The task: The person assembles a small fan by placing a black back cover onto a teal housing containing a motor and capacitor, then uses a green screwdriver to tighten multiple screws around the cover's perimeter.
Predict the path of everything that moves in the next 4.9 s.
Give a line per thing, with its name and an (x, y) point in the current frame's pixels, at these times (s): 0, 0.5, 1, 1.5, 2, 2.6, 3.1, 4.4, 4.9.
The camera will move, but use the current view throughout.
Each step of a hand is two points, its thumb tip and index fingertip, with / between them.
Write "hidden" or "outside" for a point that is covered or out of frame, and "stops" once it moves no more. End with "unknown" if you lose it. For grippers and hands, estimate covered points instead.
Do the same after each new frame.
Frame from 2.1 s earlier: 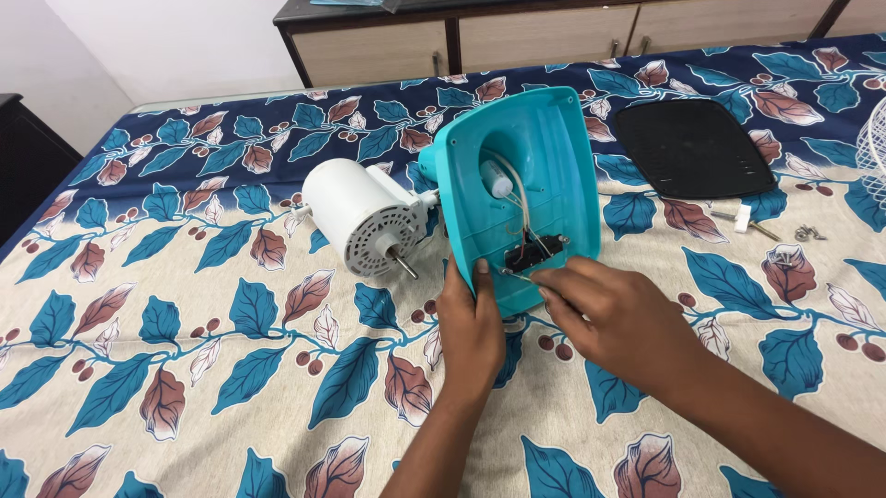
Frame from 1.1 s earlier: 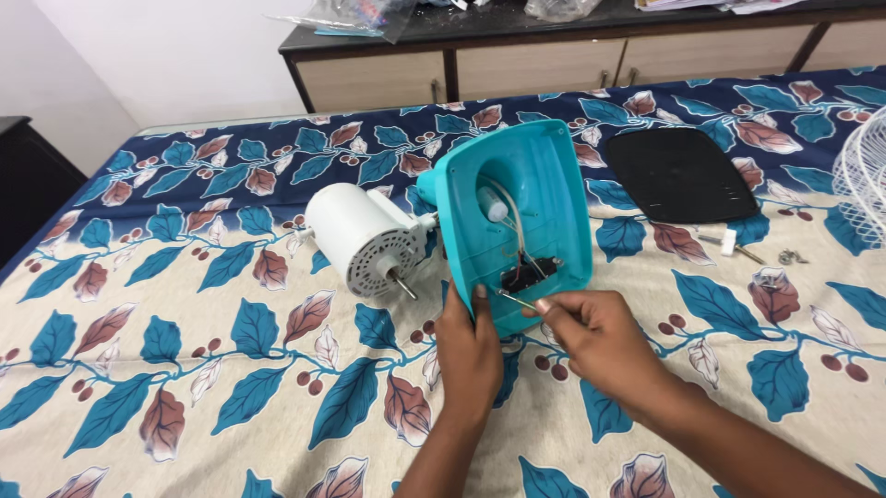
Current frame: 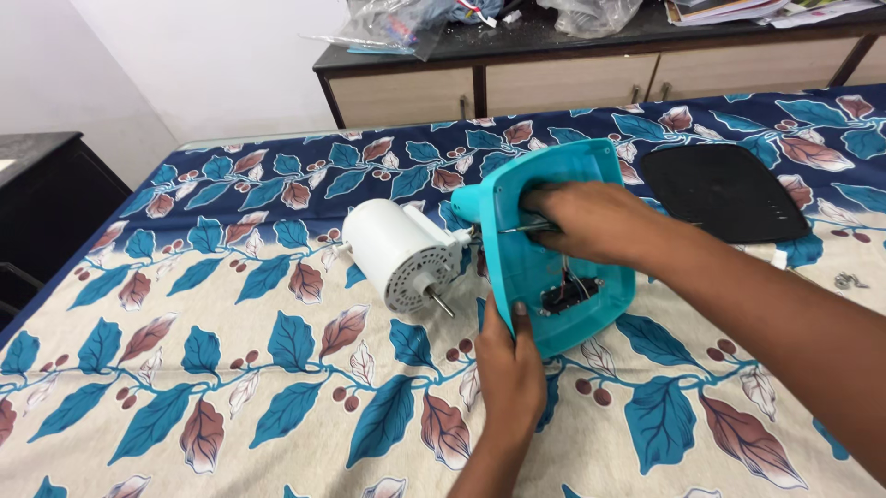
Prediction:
green screwdriver: (533, 227) (622, 199) (656, 264) (633, 277) (627, 287) (623, 296) (612, 297) (633, 271) (730, 246)
white cylindrical capacitor: hidden (570, 209) (597, 248) (589, 257) (580, 276) (576, 267) (563, 257) (562, 236) (562, 236)
left hand: (518, 304)/(516, 286) (519, 300)/(516, 279) (522, 301)/(526, 292) (524, 301)/(524, 289) (526, 300)/(535, 299) (545, 303)/(534, 286) (548, 304)/(533, 285) (569, 309)/(545, 288) (529, 302)/(517, 294)
right hand: (545, 243)/(528, 210) (581, 241)/(561, 191) (598, 271)/(616, 216) (581, 283)/(594, 237) (567, 304)/(582, 261) (571, 295)/(580, 286) (573, 287)/(575, 252) (593, 257)/(596, 267) (702, 250)/(710, 250)

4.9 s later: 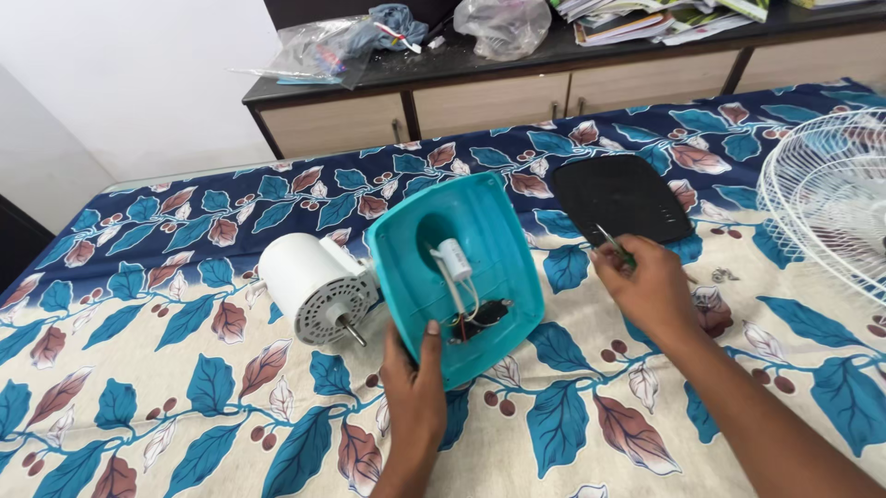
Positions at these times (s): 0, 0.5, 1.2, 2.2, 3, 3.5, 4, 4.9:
teal fan base housing: (454, 277) (456, 277) (467, 274) (467, 274) (467, 274) (467, 274) (396, 320) (374, 253)
black vented cover: (620, 201) (620, 201) (620, 201) (631, 201) (584, 157) (515, 229) (457, 263) (468, 275)
green screwdriver: (617, 250) (611, 242) (636, 249) (733, 240) (685, 235) (646, 247) (595, 282) (585, 292)
left hand: (432, 324)/(427, 316) (434, 325)/(416, 303) (555, 334)/(564, 305) (617, 245)/(617, 237) (511, 106)/(513, 109) (404, 192)/(402, 177) (439, 332)/(357, 303) (446, 334)/(385, 284)
right hand: (593, 257)/(603, 255) (607, 269)/(605, 238) (629, 245)/(628, 232) (715, 219)/(718, 203) (662, 212)/(645, 214) (598, 245)/(586, 250) (550, 283)/(544, 286) (545, 291)/(544, 281)

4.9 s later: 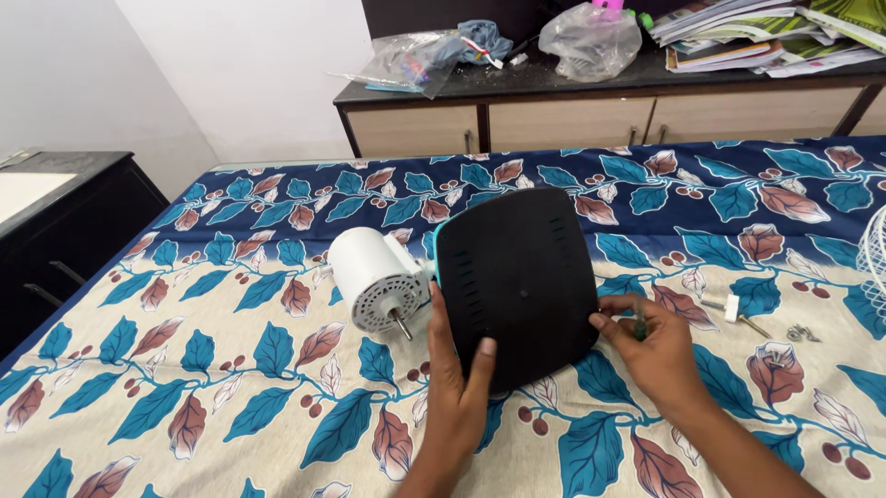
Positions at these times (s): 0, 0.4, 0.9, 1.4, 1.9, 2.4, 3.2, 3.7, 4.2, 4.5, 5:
teal fan base housing: (432, 256) (443, 255) (439, 241) (435, 253) (437, 254) (437, 235) (444, 246) (445, 246) (445, 247) (434, 248) (431, 236)
green screwdriver: (637, 326) (647, 318) (638, 319) (643, 319) (639, 318) (641, 319) (642, 317) (634, 318) (635, 318) (633, 325) (611, 323)
left hand: (488, 344)/(437, 286) (468, 339)/(449, 283) (496, 343)/(428, 285) (461, 339)/(434, 288) (482, 340)/(435, 282) (510, 398)/(423, 290) (510, 397)/(434, 287) (510, 396)/(437, 287) (510, 397)/(440, 285) (500, 362)/(430, 285) (475, 340)/(440, 296)
right hand: (594, 318)/(595, 308) (602, 314)/(604, 308) (595, 319)/(595, 312) (596, 318)/(598, 310) (594, 318)/(597, 309) (596, 317)/(598, 311) (598, 316)/(599, 299) (594, 317)/(593, 302) (594, 320)/(595, 288) (590, 324)/(588, 286) (579, 321)/(578, 282)

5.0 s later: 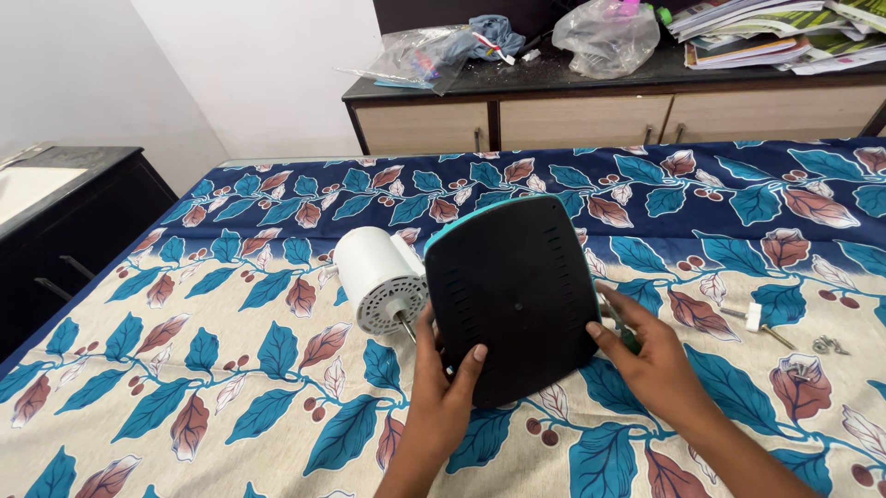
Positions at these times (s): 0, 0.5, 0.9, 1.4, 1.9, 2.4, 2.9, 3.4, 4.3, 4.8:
teal fan base housing: (438, 238) (520, 264) (499, 281) (507, 290) (493, 274) (466, 238) (394, 216) (479, 436) (441, 239) (445, 235)
black vented cover: (514, 302) (557, 317) (544, 323) (549, 324) (535, 323) (516, 325) (468, 301) (493, 321) (508, 319) (516, 316)
green screwdriver: (623, 331) (640, 324) (637, 324) (655, 237) (615, 224) (597, 238) (610, 289) (632, 375) (621, 361) (618, 350)
left hand: (482, 346)/(446, 299) (520, 376)/(481, 309) (547, 417)/(492, 324) (534, 385)/(484, 323) (528, 378)/(482, 319) (494, 353)/(468, 306) (431, 322)/(426, 307) (414, 329)/(424, 312) (422, 328)/(459, 326) (435, 331)/(461, 312)
right hand: (590, 328)/(590, 287) (602, 332)/(600, 305) (607, 330)/(603, 297) (620, 244)/(607, 204) (568, 244)/(559, 218) (542, 242)/(537, 210) (578, 279)/(569, 272) (591, 359)/(594, 325) (590, 354)/(593, 311) (592, 352)/(583, 328)

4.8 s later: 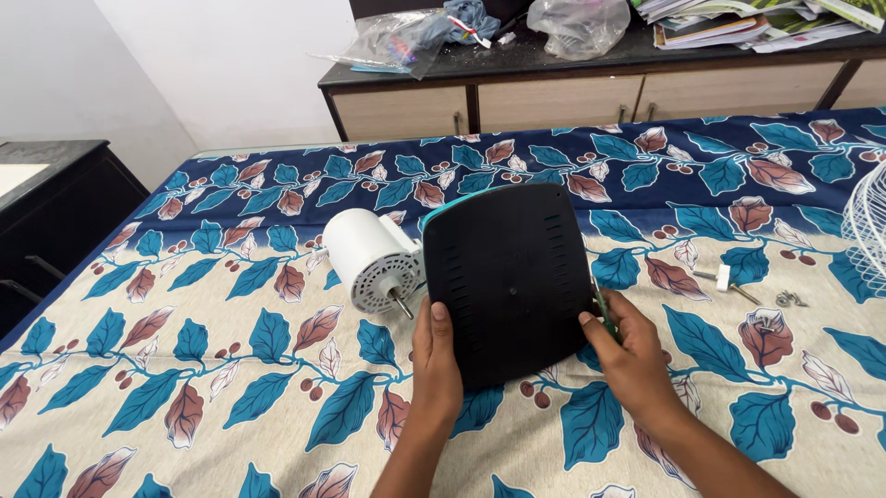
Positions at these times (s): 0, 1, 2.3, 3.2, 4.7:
black vented cover: (509, 286) (496, 292) (510, 287) (524, 287) (499, 252)
green screwdriver: (606, 314) (603, 304) (712, 253) (832, 328) (722, 369)
left hand: (434, 303)/(456, 287) (420, 303)/(451, 293) (436, 304)/(452, 296) (464, 312)/(479, 298) (494, 317)/(489, 298)
right hand: (583, 317)/(573, 296) (583, 301)/(569, 293) (687, 257)/(680, 256) (775, 346)/(781, 325) (678, 373)/(667, 359)

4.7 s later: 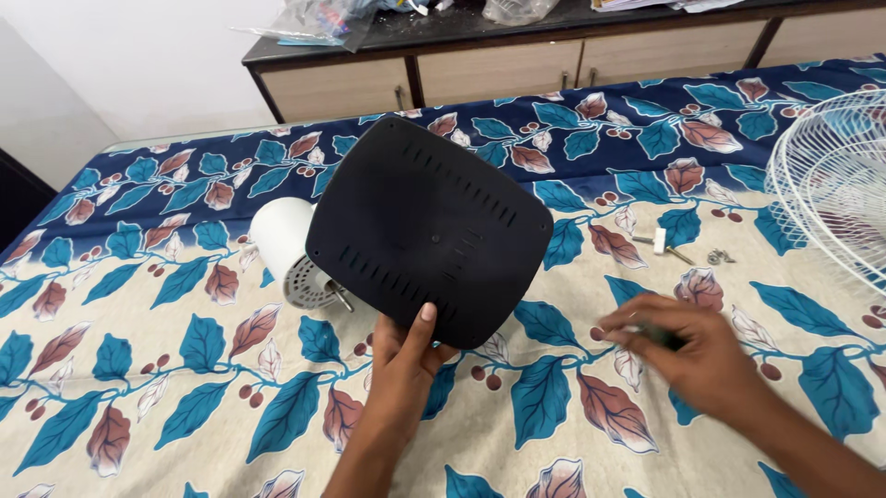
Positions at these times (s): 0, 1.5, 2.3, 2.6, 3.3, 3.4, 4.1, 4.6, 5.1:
teal fan base housing: hidden (342, 249) (347, 234) (346, 235) (348, 231) (348, 231) (356, 226) stops
black vented cover: (431, 234) (456, 235) (459, 239) stops
green screwdriver: (653, 333) (532, 345) (532, 347) (534, 349) (528, 343) (528, 342) (555, 365) (548, 362) (548, 368)
left hand: (428, 302)/(426, 282) (453, 308)/(443, 280) (451, 310)/(436, 277) (450, 310)/(431, 275) (452, 309)/(439, 279) stops
right hand: (614, 341)/(603, 328) (501, 348)/(498, 333) (505, 348)/(498, 335) (503, 354)/(497, 332) (497, 350)/(498, 334) (500, 349)/(506, 329) (552, 372)/(543, 351) (544, 371)/(538, 352) (538, 373)/(545, 361)

